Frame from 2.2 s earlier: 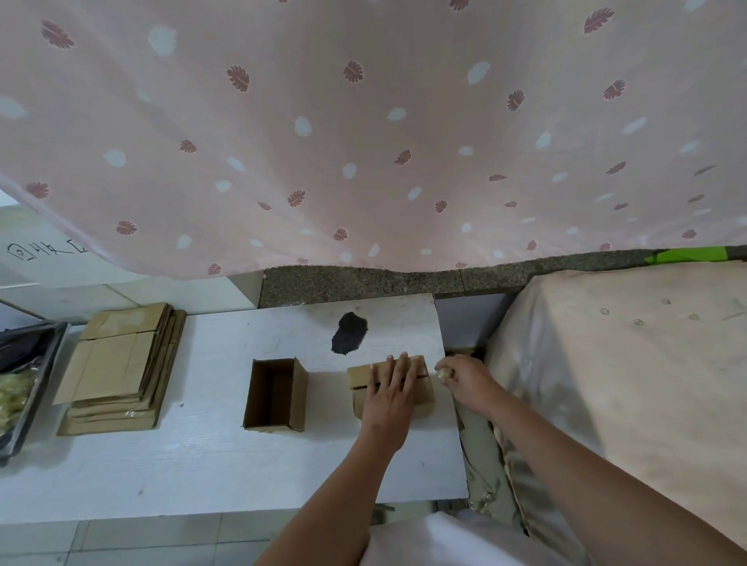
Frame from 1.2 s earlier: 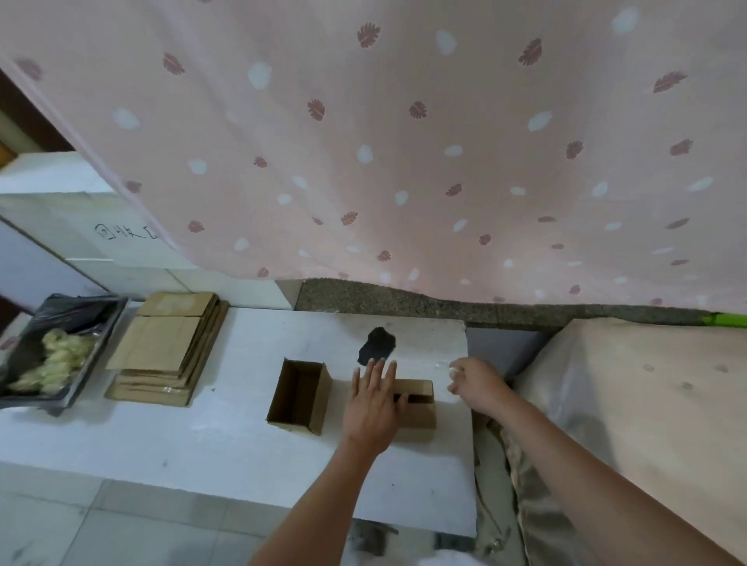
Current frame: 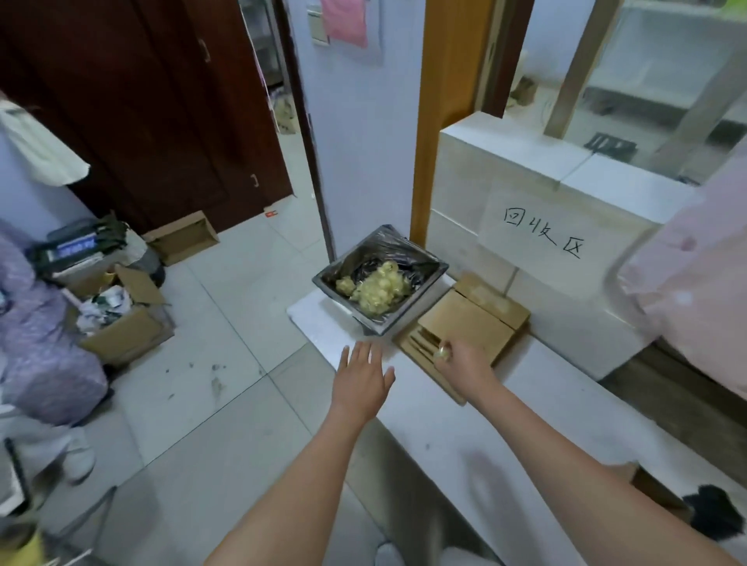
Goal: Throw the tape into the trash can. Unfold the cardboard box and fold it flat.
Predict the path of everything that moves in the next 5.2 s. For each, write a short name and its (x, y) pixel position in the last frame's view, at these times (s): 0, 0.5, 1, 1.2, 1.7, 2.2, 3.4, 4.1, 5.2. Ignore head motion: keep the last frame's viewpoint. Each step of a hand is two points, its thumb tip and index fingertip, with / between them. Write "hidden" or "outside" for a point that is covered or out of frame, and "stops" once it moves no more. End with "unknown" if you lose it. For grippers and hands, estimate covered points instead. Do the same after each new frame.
crumpled wad of clear tape: (444, 351) (380, 296) (356, 277) (355, 279) hidden hidden hidden hidden hidden
left hand: (389, 363)/(376, 339) (341, 313)/(331, 296) (330, 279)/(323, 268) (330, 271)/(327, 261) (328, 259)/(331, 250) (327, 256)/(332, 248) (417, 321)/(426, 309) (602, 433)/(607, 406) outside
right hand: (439, 358)/(443, 355) (378, 298)/(379, 299) (354, 282)/(359, 276) (356, 287)/(356, 283) (350, 308)/(349, 303) (345, 277)/(354, 279) (433, 336)/(456, 343) (644, 463)/(672, 479) outside

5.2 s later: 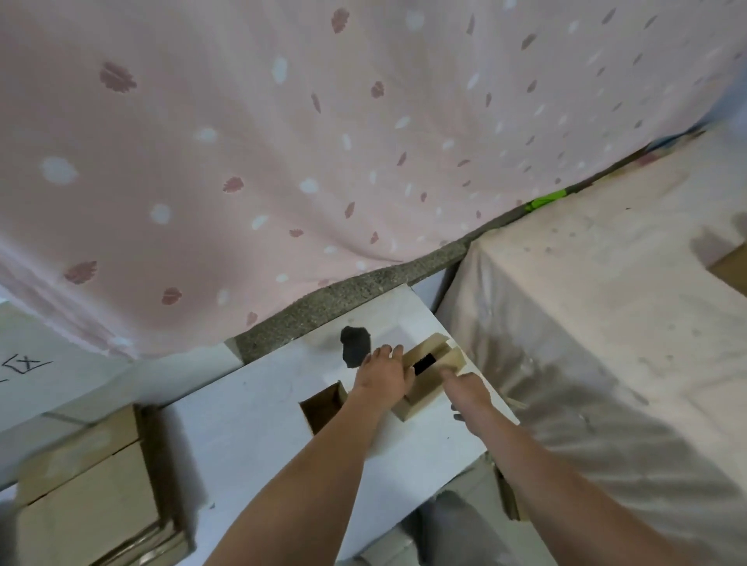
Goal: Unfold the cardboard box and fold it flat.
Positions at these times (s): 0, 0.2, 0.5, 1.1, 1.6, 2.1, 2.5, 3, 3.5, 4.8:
larger brown cardboard box: (427, 375) (423, 371) (429, 365) (440, 366) (441, 366) (440, 365) (449, 367) (454, 366) (452, 362) (443, 342)
left hand: (410, 365)/(398, 346) (414, 364)/(399, 353) (431, 352)/(417, 367) (442, 349)/(418, 363) (438, 350)/(418, 351) (421, 355)/(424, 357) (443, 345)/(398, 338) (453, 355)/(440, 369) (431, 360)/(436, 367) (446, 341)/(414, 350)
right hand: (443, 367)/(452, 382) (439, 347)/(441, 365) (439, 324)/(446, 343) (443, 338)/(447, 332) (450, 353)/(447, 340) (460, 342)/(462, 344) (467, 342)/(457, 350) (467, 354)/(481, 343) (480, 335)/(477, 336) (474, 328)/(465, 333)

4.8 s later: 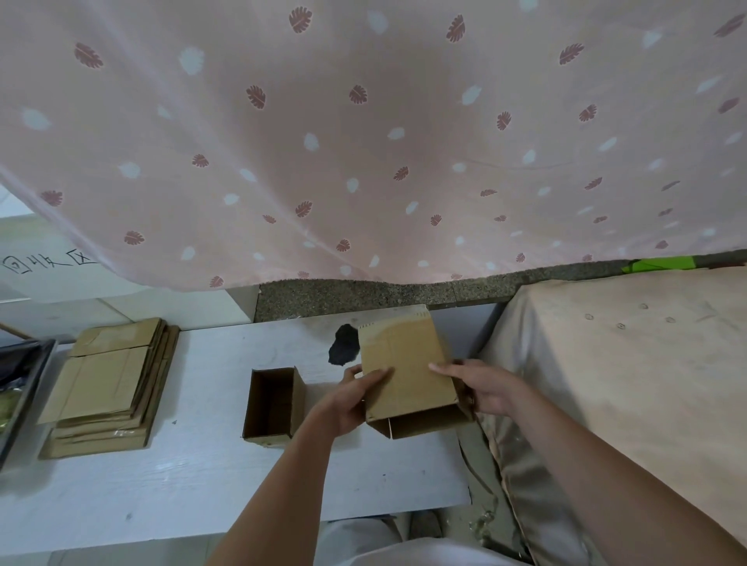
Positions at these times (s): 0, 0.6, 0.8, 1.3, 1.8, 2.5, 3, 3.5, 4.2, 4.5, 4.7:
larger brown cardboard box: (411, 376) (409, 382) (406, 382) (396, 378) (421, 366) (410, 396) (400, 392) (398, 388) (402, 399) (404, 397) (393, 389)
left hand: (393, 373)/(373, 369) (390, 386)/(386, 380) (382, 389)/(378, 383) (377, 393)/(399, 369) (364, 381)/(362, 383) (379, 362)/(370, 341) (397, 416)/(387, 383) (398, 409)/(387, 381) (387, 414)/(356, 397) (385, 404)/(365, 399) (373, 398)/(348, 386)
right hand: (426, 371)/(432, 376) (422, 384)/(453, 355) (439, 374)/(446, 370) (434, 368)/(431, 371) (423, 383)/(422, 373) (433, 378)/(442, 371) (430, 383)/(439, 373) (404, 406)/(410, 375) (426, 413)/(454, 396) (425, 390)/(442, 386) (414, 385)/(428, 381)

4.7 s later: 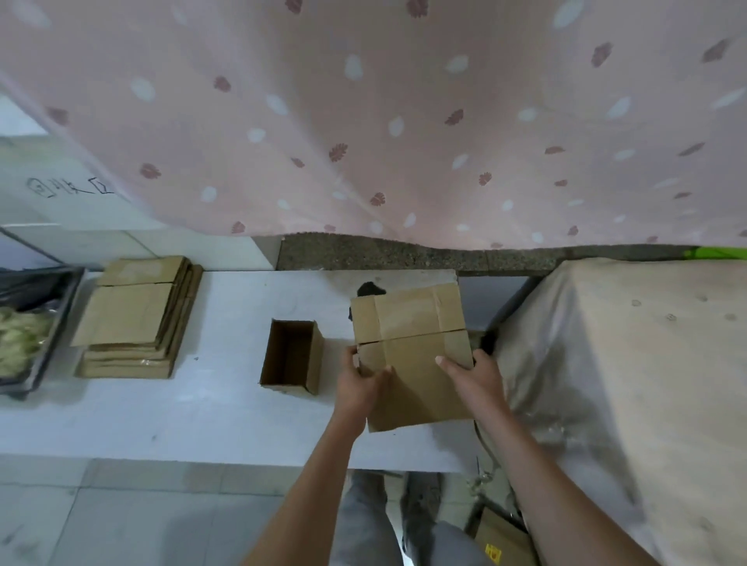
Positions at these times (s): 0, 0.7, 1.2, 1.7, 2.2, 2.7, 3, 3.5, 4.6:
larger brown cardboard box: (413, 356) (242, 356) (91, 366) (42, 334) (54, 304) (43, 297) (26, 309) (67, 304) (119, 300)
left hand: (392, 363)/(366, 348) (220, 373)/(189, 358) (66, 384)/(37, 368) (23, 360)/outside (26, 322)/outside (26, 312)/(8, 289) (13, 322)/(11, 293) (48, 315)/(46, 286) (115, 311)/(121, 286)
right hand: (436, 355)/(451, 353) (273, 343)/(296, 331) (123, 356)/(168, 327) (79, 328)/(119, 302) (80, 305)/(119, 289) (63, 299)/(102, 285) (43, 315)/(81, 306) (86, 309)/(129, 299) (125, 305)/(142, 284)

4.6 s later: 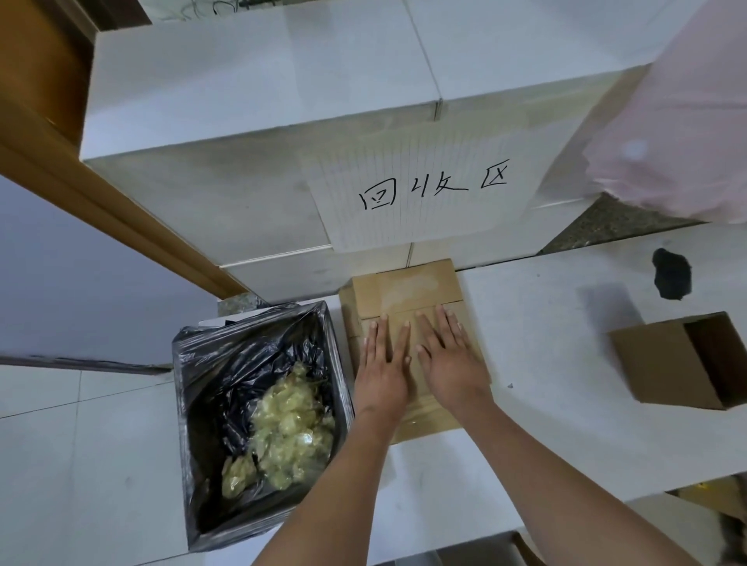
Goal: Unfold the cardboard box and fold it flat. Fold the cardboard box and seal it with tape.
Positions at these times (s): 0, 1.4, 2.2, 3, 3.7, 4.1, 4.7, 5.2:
smaller brown cardboard box: (680, 361) (680, 361) (674, 359) (668, 360) outside outside outside outside
left hand: (403, 351)/(400, 317) (625, 454)/(594, 405) (727, 371)/(673, 357) (700, 319)/(711, 337) outside outside outside outside
right hand: (422, 341)/(426, 307) (674, 460)/(690, 433) outside (711, 344)/(707, 342) outside outside outside outside

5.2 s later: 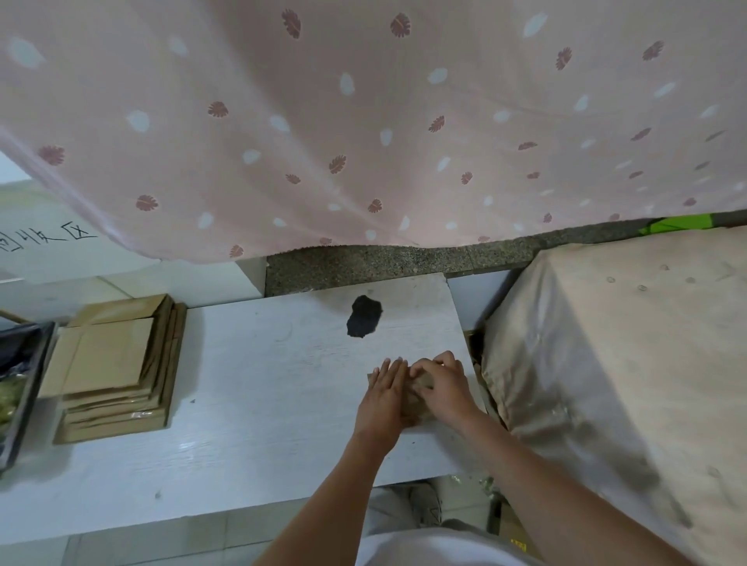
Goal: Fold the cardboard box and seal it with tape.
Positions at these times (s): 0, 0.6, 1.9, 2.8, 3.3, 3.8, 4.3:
smaller brown cardboard box: (412, 397) (409, 396) (413, 395) (415, 396) (411, 392) (421, 375) (404, 386)
left hand: (417, 410)/(401, 354) (410, 400)/(394, 357) (412, 407)/(392, 358) (409, 408)/(393, 359) (413, 403)/(413, 348) (404, 394)/(406, 347) (379, 402)/(379, 354)
right hand: (412, 386)/(409, 377) (412, 373)/(409, 371) (433, 374)/(428, 375) (447, 370)/(432, 375) (460, 372)/(450, 377) (470, 341)/(460, 356) (429, 362)/(426, 355)

